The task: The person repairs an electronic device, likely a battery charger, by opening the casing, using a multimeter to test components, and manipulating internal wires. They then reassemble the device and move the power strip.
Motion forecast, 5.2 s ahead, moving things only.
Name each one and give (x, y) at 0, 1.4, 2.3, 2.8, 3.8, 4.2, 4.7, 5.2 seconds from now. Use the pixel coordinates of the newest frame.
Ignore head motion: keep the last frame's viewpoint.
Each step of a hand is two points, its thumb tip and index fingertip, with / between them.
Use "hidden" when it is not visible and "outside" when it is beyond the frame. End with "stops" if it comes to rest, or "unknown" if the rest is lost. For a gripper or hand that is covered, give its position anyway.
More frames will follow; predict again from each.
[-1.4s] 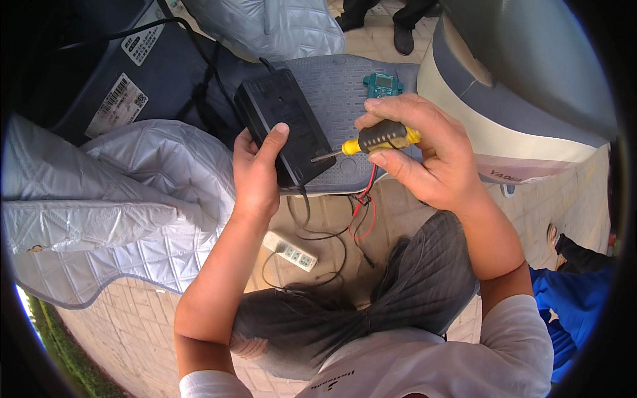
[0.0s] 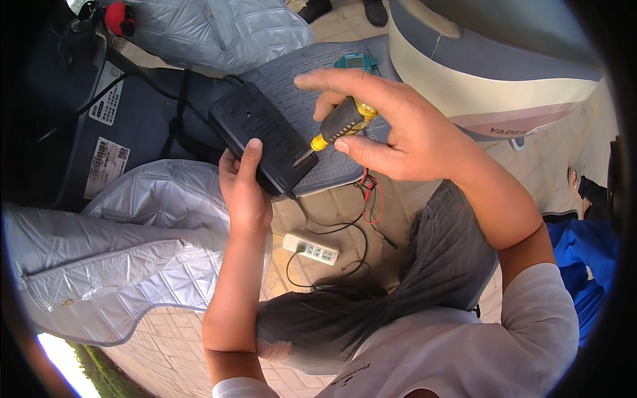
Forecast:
black battery charger: (263, 137) (254, 137) (271, 138) (267, 137) (281, 103) (283, 114) stops
yellow and black screwdriver: (338, 124) (341, 134) (359, 90) (339, 98) (361, 98) (366, 98) (371, 163) (372, 160)
teal multimeter with test leads: (356, 66) (356, 66) (356, 66) (356, 66) (347, 75) (324, 89) (316, 131) (322, 135)
left hand: (254, 139)/(251, 135) (247, 141)/(243, 133) (260, 148)/(252, 134) (263, 148)/(242, 134) (303, 126)/(286, 94) (310, 138)/(298, 128) (294, 211)/(291, 207) (306, 252)/(299, 251)
right hand: (333, 145)/(313, 81) (335, 143)/(322, 106) (353, 99)/(360, 78) (344, 117)/(340, 94) (341, 106)/(367, 58) (341, 122)/(348, 95) (328, 135)/(330, 135) (325, 119)/(328, 133)

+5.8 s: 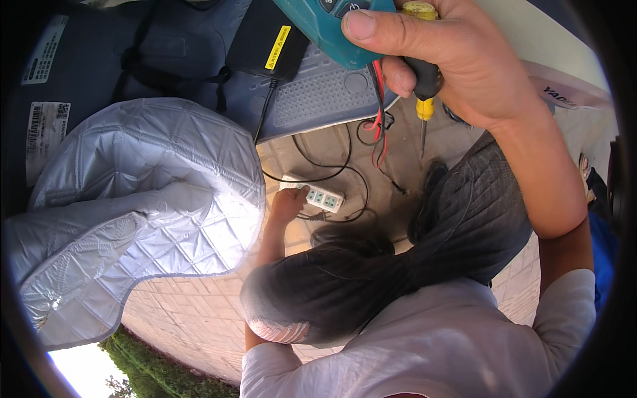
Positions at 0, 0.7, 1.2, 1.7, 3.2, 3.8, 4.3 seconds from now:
yellow and black screwdriver: (425, 82) (312, 158) (525, 273) hidden hidden hidden hidden
teal multimeter with test leads: (333, 25) (251, 141) (502, 229) hidden hidden hidden hidden
white power strip with yellow cord: (313, 195) (275, 219) (355, 317) outside hidden hidden hidden
left hand: (309, 192)/(299, 200) (281, 233)/(265, 210) (356, 354)/(324, 329) outside unknown
right hand: (340, 12)/(343, 34) (278, 178)/(292, 132) (500, 278)/(508, 250) unknown

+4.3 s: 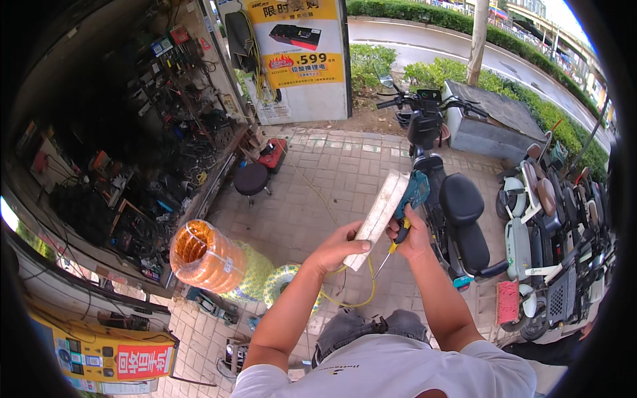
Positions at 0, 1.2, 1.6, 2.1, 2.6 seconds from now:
yellow and black screwdriver: (399, 237) (292, 72) hidden hidden hidden
teal multimeter with test leads: (415, 192) (296, 56) outside (202, 30) (195, 123)
white power strip with yellow cord: (377, 219) (114, 137) (138, 130) (147, 138) (155, 144)
left hand: (366, 246)/(378, 225) (117, 140)/(121, 139) (142, 126)/(147, 131) (172, 115)/(175, 123) (175, 141)/(180, 151)
right hand: (407, 203)/(395, 206) (292, 58)/(290, 62) outside (203, 36)/(207, 34) (198, 128)/(201, 125)

